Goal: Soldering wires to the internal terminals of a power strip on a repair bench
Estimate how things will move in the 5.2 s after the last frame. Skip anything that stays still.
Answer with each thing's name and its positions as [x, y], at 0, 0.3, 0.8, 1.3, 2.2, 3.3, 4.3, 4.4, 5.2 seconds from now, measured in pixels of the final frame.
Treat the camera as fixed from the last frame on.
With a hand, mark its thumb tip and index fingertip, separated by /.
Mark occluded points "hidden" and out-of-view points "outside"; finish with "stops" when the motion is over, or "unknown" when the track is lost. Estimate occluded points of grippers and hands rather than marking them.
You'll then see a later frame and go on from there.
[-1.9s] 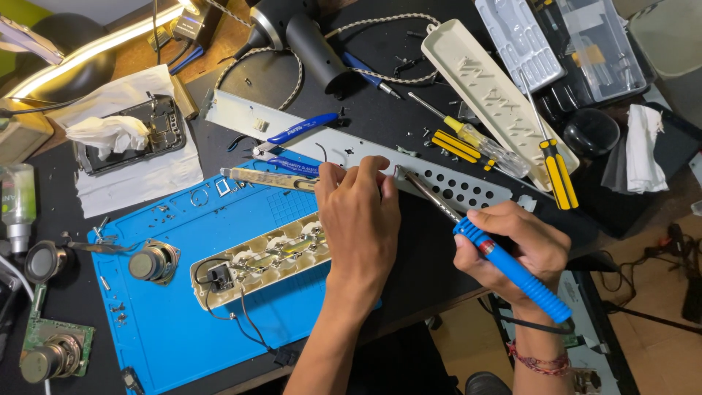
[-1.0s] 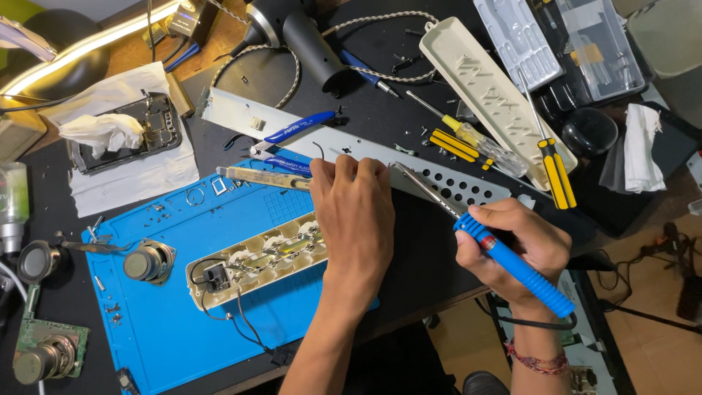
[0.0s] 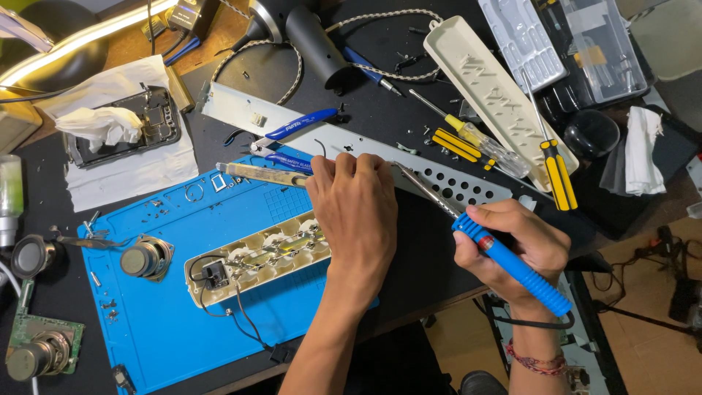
left hand: [375, 170]/[373, 177] [378, 171]/[372, 175] [379, 167]/[374, 171] [380, 166]/[375, 169] [378, 165]/[372, 169] [366, 196]/[366, 197] [354, 183]/[357, 195] [356, 187]/[358, 194] [356, 180]/[355, 190]

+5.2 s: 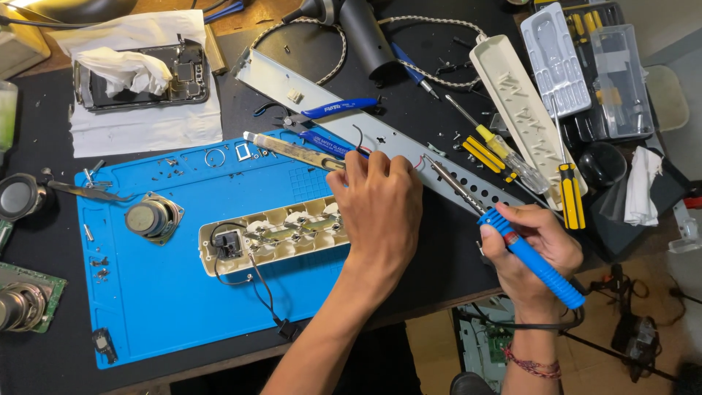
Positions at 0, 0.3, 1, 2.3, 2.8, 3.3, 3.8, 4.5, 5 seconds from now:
blue-handled soldering iron: [503, 230] [499, 232] [520, 221] [510, 228] [501, 228] [496, 229] [494, 228] [484, 232] [485, 233]
right hand: [485, 224]/[502, 210] [478, 223]/[495, 210] [533, 222]/[528, 206] [509, 219]/[513, 212] [494, 219]/[502, 211] [483, 224]/[496, 211] [477, 224]/[491, 213] [467, 233]/[479, 223] [463, 229]/[480, 218]

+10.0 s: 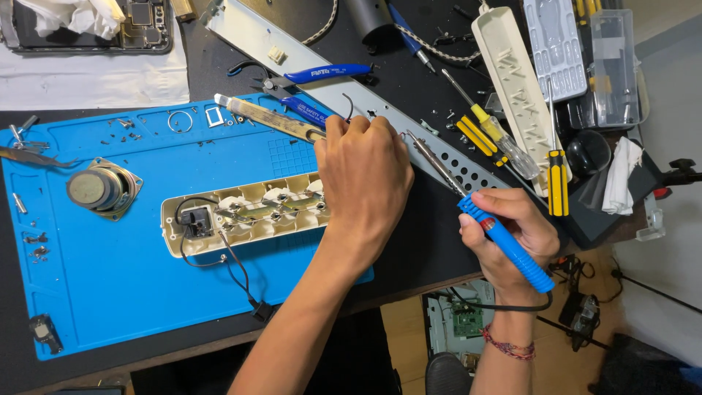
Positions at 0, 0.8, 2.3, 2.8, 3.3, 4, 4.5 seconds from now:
left hand: [393, 146]/[386, 150] [391, 141]/[389, 142] [385, 130]/[384, 136] stops

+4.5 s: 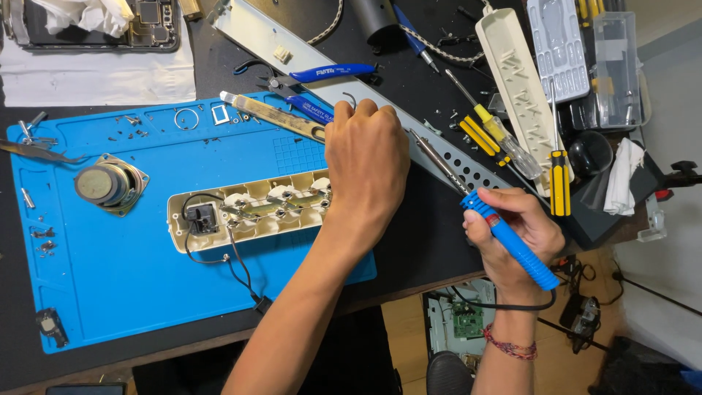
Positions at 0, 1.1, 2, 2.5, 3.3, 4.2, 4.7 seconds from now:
left hand: [386, 130]/[387, 136] [395, 139]/[397, 142] [392, 143]/[393, 141] [396, 142]/[394, 141] [395, 141]/[396, 141] stops
right hand: [469, 205]/[484, 193] [472, 204]/[484, 194] [488, 202]/[497, 188] [483, 197]/[491, 186] [473, 204]/[491, 186] stops

